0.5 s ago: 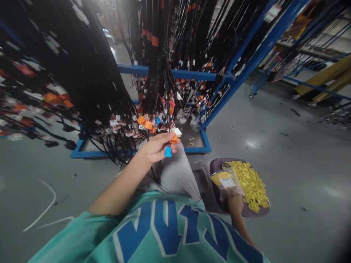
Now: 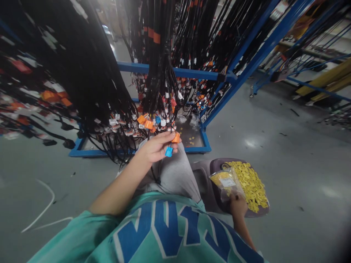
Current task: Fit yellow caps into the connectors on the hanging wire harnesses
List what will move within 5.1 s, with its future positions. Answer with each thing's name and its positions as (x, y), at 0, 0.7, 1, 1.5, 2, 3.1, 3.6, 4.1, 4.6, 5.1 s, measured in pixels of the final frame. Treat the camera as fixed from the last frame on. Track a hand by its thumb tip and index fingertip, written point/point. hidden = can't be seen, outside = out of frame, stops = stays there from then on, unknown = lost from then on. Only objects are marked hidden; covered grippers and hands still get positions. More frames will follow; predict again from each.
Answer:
black wire harness with orange and blue connectors: (174, 140) (176, 141) (175, 141) (175, 141) (177, 140) (180, 138) (181, 138) (180, 140) (176, 139) (174, 139)
small yellow cap: hidden hidden (198, 150) (187, 147) (182, 145) hidden hidden hidden hidden hidden
left hand: (178, 135)/(177, 137) (179, 137)/(182, 133) (178, 138)/(181, 134) (179, 137)/(181, 134) (180, 135)/(182, 133) (179, 136)/(181, 132) (180, 134)/(184, 134) (181, 148)/(188, 143) (177, 144)/(185, 145) (178, 144)/(182, 150)
right hand: (232, 193)/(229, 194) (236, 175)/(239, 177) (198, 150)/(196, 147) (187, 149)/(188, 145) (184, 145)/(182, 145) (182, 141)/(186, 140) (187, 139)/(189, 137) (236, 200)/(235, 203) (226, 188)/(226, 191) (236, 195)/(235, 197)

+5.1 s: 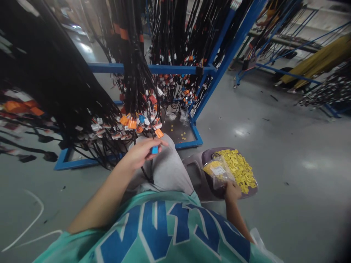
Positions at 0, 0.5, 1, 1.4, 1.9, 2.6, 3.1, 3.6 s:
black wire harness with orange and blue connectors: (158, 137) (159, 136) (164, 134) (166, 134) (163, 135) (167, 134) stops
small yellow cap: hidden hidden (184, 149) (169, 147) (165, 149) (166, 148) (166, 145) (168, 148)
left hand: (162, 141)/(167, 146) (162, 136)/(162, 152) (162, 133)/(163, 144) (162, 133)/(164, 144) (161, 133)/(164, 144) (161, 138)/(157, 147) (162, 138)/(158, 149) (165, 140)/(162, 148)
right hand: (227, 182)/(226, 184) (242, 169)/(244, 171) (185, 148)/(186, 148) (169, 149)/(168, 148) (165, 152)/(162, 147) (169, 147)/(165, 149) (167, 146)/(165, 148) (165, 148)/(171, 143)

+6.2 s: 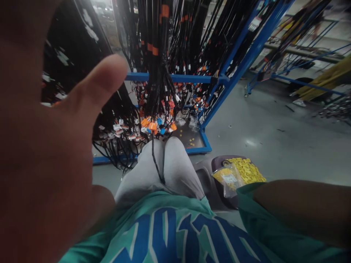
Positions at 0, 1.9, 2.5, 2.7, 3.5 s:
black wire harness with orange and blue connectors: (172, 128) (172, 128) (168, 126) (166, 128) (182, 135)

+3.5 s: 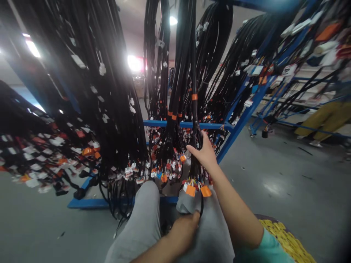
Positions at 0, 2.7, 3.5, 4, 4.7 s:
black wire harness with red and white connectors: hidden (172, 162) (181, 194) (181, 208) (185, 193)
left hand: (192, 228)/(197, 215) (163, 225)/(170, 222) (166, 210)/(167, 212) unknown
right hand: (188, 146)/(199, 133) (167, 157)/(168, 150) (176, 172)/(175, 169) (181, 179)/(179, 174) (188, 197)/(189, 191)

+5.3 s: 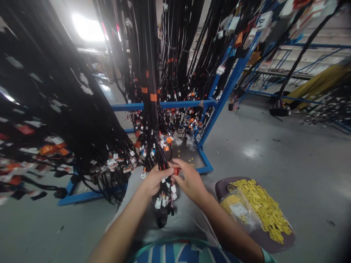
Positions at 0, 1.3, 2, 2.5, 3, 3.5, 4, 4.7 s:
black wire harness with red and white connectors: (167, 175) (176, 179) (175, 182) (172, 182) (179, 191) (176, 192) stops
small yellow cap: hidden hidden hidden hidden hidden (195, 185) (190, 188) (185, 188)
left hand: (176, 171)/(174, 170) (182, 173)/(175, 169) (181, 174)/(174, 170) (178, 174)/(174, 171) (184, 176)/(185, 176) (181, 180)/(183, 179) (179, 179)/(182, 179) (182, 181)/(184, 181)
right hand: (173, 176)/(170, 162) (251, 221)/(250, 219) (251, 221)/(247, 217) (265, 227)/(262, 231) unknown

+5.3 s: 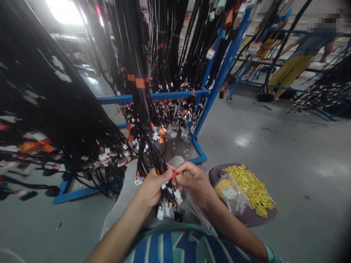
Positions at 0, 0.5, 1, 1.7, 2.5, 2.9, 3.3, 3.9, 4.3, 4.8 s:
black wire harness with red and white connectors: (168, 180) (167, 178) (165, 175) (165, 175) (166, 175) (164, 174) (163, 173) stops
left hand: (176, 171)/(176, 172) (170, 164)/(173, 169) (164, 161)/(172, 164) (167, 170)/(169, 173) (166, 175)/(170, 175) (173, 185)/(171, 180) (171, 177)/(170, 177) (170, 171)/(170, 172) (163, 184)/(165, 174) (158, 186)/(162, 173)
right hand: (175, 177)/(178, 174) (178, 165)/(181, 165) (175, 166)/(173, 162) (173, 167)/(173, 163) (174, 164)/(176, 161) (167, 168)/(172, 164) (166, 166)/(169, 161) (166, 163)/(166, 155) stops

